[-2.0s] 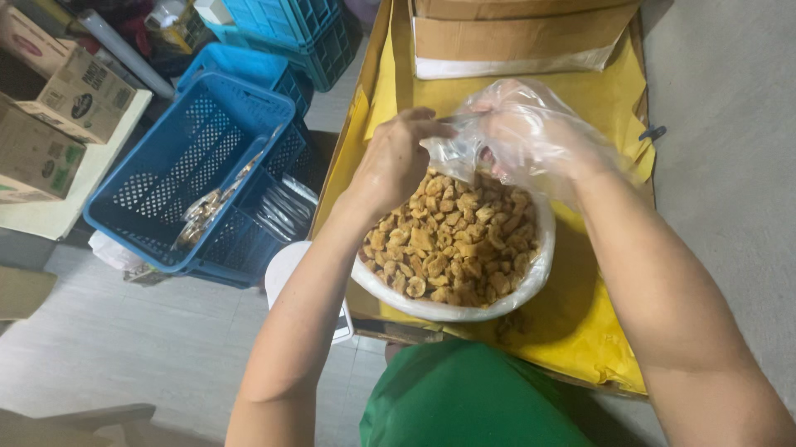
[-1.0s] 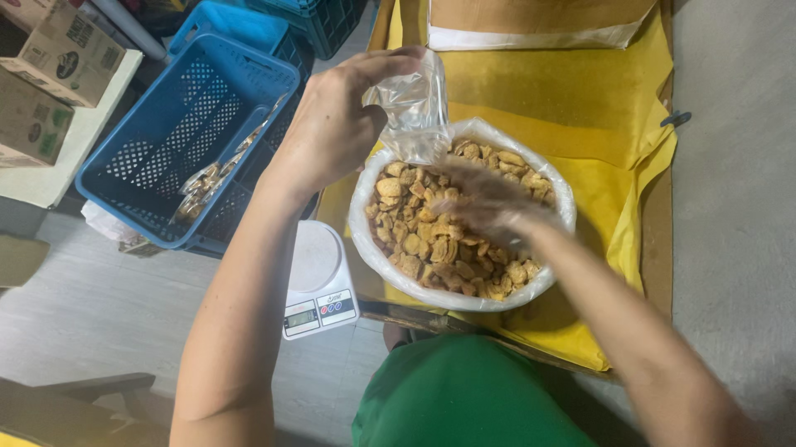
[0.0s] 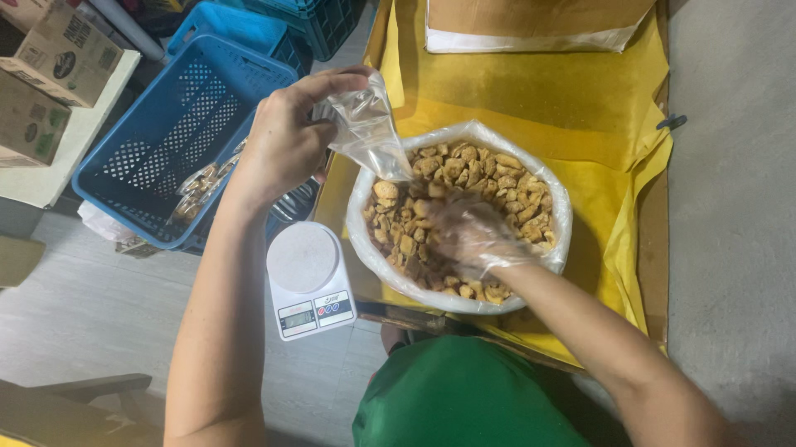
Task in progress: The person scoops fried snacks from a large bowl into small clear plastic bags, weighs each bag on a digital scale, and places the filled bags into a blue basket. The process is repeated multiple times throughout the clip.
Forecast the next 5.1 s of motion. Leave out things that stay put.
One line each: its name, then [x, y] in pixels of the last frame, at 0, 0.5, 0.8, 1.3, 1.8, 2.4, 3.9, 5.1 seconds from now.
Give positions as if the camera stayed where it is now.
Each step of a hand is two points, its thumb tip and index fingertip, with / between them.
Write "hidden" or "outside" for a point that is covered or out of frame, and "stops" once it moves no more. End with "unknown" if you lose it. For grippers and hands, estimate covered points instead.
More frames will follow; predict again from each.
small clear plastic bag: [369, 128] [442, 167] [469, 203] [466, 198] [469, 183] [420, 147] [476, 194] [466, 176]
handful of fried snacks: hidden [506, 160] [549, 66] [532, 101] [457, 206] [419, 176] [467, 218] hidden
handful of fried snacks: hidden hidden hidden hidden hidden hidden [526, 103] [467, 166]
left hand: [326, 127]/[363, 84] [416, 167]/[430, 119] [494, 163]/[496, 127] [505, 141]/[504, 115] [478, 148]/[492, 112] [388, 131]/[401, 74] [477, 164]/[485, 117] [447, 147]/[465, 113]
right hand: [432, 218]/[429, 213] [508, 122]/[490, 126] [613, 20]/[561, 20] [549, 53]/[564, 29] [593, 26]/[565, 19] [449, 246]/[445, 208] [503, 122]/[494, 83] [594, 37]/[548, 38]

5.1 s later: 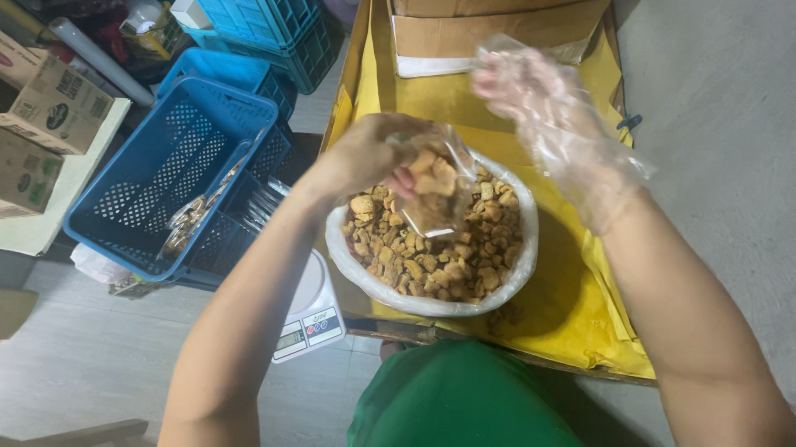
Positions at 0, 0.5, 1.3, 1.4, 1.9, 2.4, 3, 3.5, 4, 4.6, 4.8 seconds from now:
small clear plastic bag: [432, 181] [385, 179] [376, 148] [376, 151] [378, 158] [437, 181] [440, 179] [410, 165] [394, 170] [411, 174] [434, 174]
handful of fried snacks: hidden hidden hidden hidden hidden hidden hidden hidden hidden [486, 177] [468, 104]
left hand: [411, 156]/[426, 126] [355, 168]/[373, 129] [343, 135]/[356, 95] [342, 140]/[357, 97] [346, 156]/[361, 106] [421, 159]/[429, 119] [425, 148]/[437, 120] [398, 145]/[426, 109] [365, 153]/[384, 117] [393, 156]/[407, 118] [423, 147]/[432, 111]
right hand: [516, 52]/[484, 56] [486, 275]/[461, 219] [402, 269]/[399, 210] [415, 261]/[418, 225] [442, 206]/[436, 208] [440, 98]/[425, 86] [413, 43]/[413, 38] [477, 150]/[476, 161] [435, 253]/[432, 224] [472, 185]/[459, 161] [467, 128]/[436, 89]

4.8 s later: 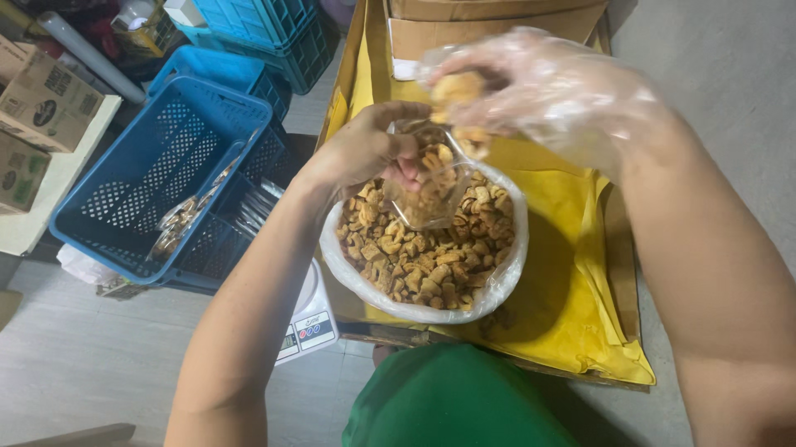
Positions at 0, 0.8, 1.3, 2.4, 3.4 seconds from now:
small clear plastic bag: [427, 176] [426, 166] [296, 154] [213, 268] [231, 268]
handful of fried snacks: [460, 107] [441, 136] hidden hidden hidden
left hand: [416, 149]/[426, 113] [411, 144]/[435, 109] [253, 150]/[266, 103] [173, 268]/[154, 238] [189, 263]/[175, 239]
right hand: [458, 131]/[428, 91] [479, 77]/[469, 53] [420, 215]/[408, 197] [201, 242]/[189, 227] [366, 236]/[352, 208]

